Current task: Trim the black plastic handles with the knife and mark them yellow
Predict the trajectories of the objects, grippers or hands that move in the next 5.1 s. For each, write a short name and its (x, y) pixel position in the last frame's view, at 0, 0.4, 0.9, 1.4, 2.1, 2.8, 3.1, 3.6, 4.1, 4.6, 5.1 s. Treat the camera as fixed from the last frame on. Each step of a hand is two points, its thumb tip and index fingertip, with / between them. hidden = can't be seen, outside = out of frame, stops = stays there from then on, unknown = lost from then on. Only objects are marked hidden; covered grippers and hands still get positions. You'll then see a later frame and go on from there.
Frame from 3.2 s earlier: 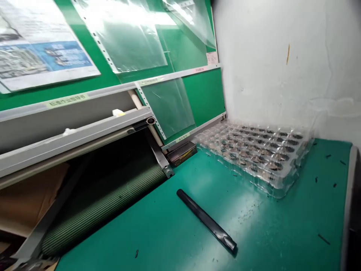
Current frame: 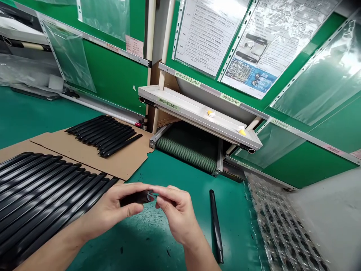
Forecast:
black plastic handle: (134, 199) (132, 182) (115, 180) (146, 195) (126, 171) (129, 174) (127, 174) (128, 173) (128, 173) (125, 174) (126, 170)
pink craft knife: (165, 200) (167, 198) (163, 199) (164, 208) (139, 252) (148, 213) (150, 212) (152, 206) (150, 210) (140, 227) (163, 214)
left hand: (142, 203)/(150, 189) (146, 185)/(145, 178) (136, 186)/(146, 179) (154, 200)/(162, 180) (139, 156)/(139, 153) (144, 164)/(143, 157) (142, 162)/(139, 156) (131, 160)/(140, 154) (135, 162)/(140, 155) (132, 158)/(138, 155) (128, 154)/(135, 168)
right hand: (155, 199)/(148, 187) (161, 189)/(154, 178) (153, 195)/(147, 183) (145, 203)/(145, 184) (142, 230)/(139, 231) (106, 235)/(141, 223) (111, 229)/(142, 220) (114, 225)/(146, 214) (110, 231)/(144, 220) (113, 239)/(144, 233) (149, 202)/(143, 198)

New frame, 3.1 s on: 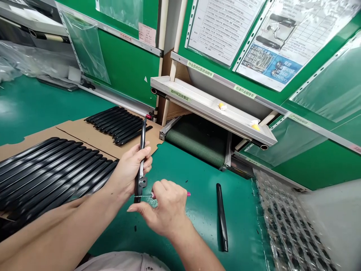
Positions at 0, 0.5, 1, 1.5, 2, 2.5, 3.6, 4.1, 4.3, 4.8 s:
black plastic handle: (142, 160) (142, 160) (142, 160) (139, 160) (141, 156) (153, 172) (144, 156) (160, 170) (157, 170) (155, 182)
pink craft knife: (162, 196) (165, 191) (163, 194) (155, 208) (175, 199) (179, 181) (172, 195) (163, 207) (159, 219) (179, 186)
left hand: (155, 149)/(152, 144) (144, 147)/(153, 142) (148, 150)/(153, 144) (146, 146)/(151, 143) (142, 141)/(149, 155) (162, 150)/(159, 169) (143, 141)/(161, 140) (161, 152)/(176, 155) (160, 152)/(174, 156) (159, 152)/(164, 162)
right hand: (130, 206)/(155, 202) (132, 203)/(158, 198) (129, 208)/(157, 203) (132, 214)/(157, 214) (162, 187)/(156, 183) (168, 179)/(169, 173) (159, 189)/(159, 200) (154, 202)/(163, 222) (157, 204)/(156, 232) (172, 182)/(168, 181)

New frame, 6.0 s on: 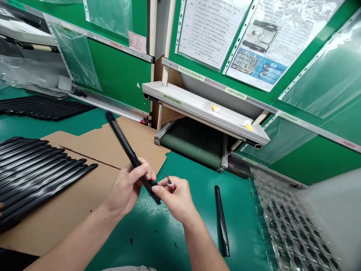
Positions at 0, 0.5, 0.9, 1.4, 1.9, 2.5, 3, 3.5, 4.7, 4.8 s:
black plastic handle: (133, 158) (101, 191) (96, 179) (131, 177) (134, 177) (136, 179) (142, 182) (148, 185) (135, 177) (134, 176)
pink craft knife: (172, 187) (166, 185) (189, 174) (153, 193) (149, 195) (160, 192) (194, 145) (163, 183) (167, 175) (165, 180)
left hand: (149, 165)/(144, 173) (142, 172)/(141, 175) (136, 171)/(133, 169) (133, 158)/(138, 174) (135, 158)/(141, 174) (139, 158)/(142, 176) unknown
right hand: (152, 187)/(155, 193) (158, 180)/(158, 174) (182, 169)/(179, 168) (112, 220)/(138, 199) (128, 200)/(140, 199) (148, 190)/(148, 186) (185, 137)/(183, 138) (144, 189)/(154, 180) (143, 190)/(163, 184) (140, 199)/(162, 189)

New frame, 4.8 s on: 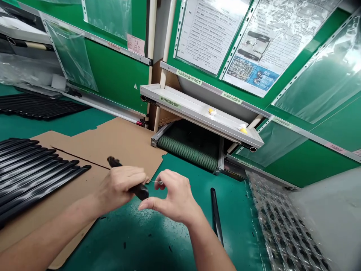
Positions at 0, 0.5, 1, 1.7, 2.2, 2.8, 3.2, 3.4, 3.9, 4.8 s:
black plastic handle: (130, 179) (139, 186) (134, 191) (133, 164) (129, 167) (129, 168) (132, 181) (137, 179) (117, 157) (86, 144)
pink craft knife: (162, 183) (175, 183) (165, 188) (151, 205) (149, 197) (150, 204) (164, 175) (175, 161) (175, 188) (165, 194)
left hand: (146, 184)/(135, 193) (146, 185)/(135, 191) (148, 192)/(139, 192) (132, 148)/(136, 145) (132, 149)/(140, 155) (130, 150)/(140, 158) (138, 158)/(142, 172) (139, 166)/(145, 173) (129, 161)/(132, 158) (108, 175)/(123, 164)
right hand: (136, 202)/(158, 192) (139, 196)/(163, 192) (147, 183)/(157, 191) (132, 201)/(133, 201) (96, 232)/(138, 208) (137, 205)/(137, 200) (152, 172)/(151, 167) (161, 155)/(162, 152) (155, 181)/(154, 182) (140, 197)/(147, 203)

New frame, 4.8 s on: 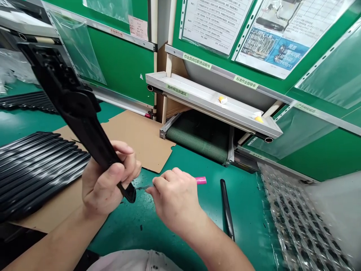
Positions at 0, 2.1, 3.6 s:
black plastic handle: (90, 132) (166, 178) (147, 170)
pink craft knife: (175, 184) (185, 208) (185, 208)
yellow crayon with white wrap: (258, 117) (192, 138) (175, 137)
left hand: (116, 165)/(131, 154) (162, 171)/(165, 194) (147, 161)/(149, 185)
right hand: (150, 186)/(158, 192) (176, 143)/(182, 147) (156, 152)/(164, 148)

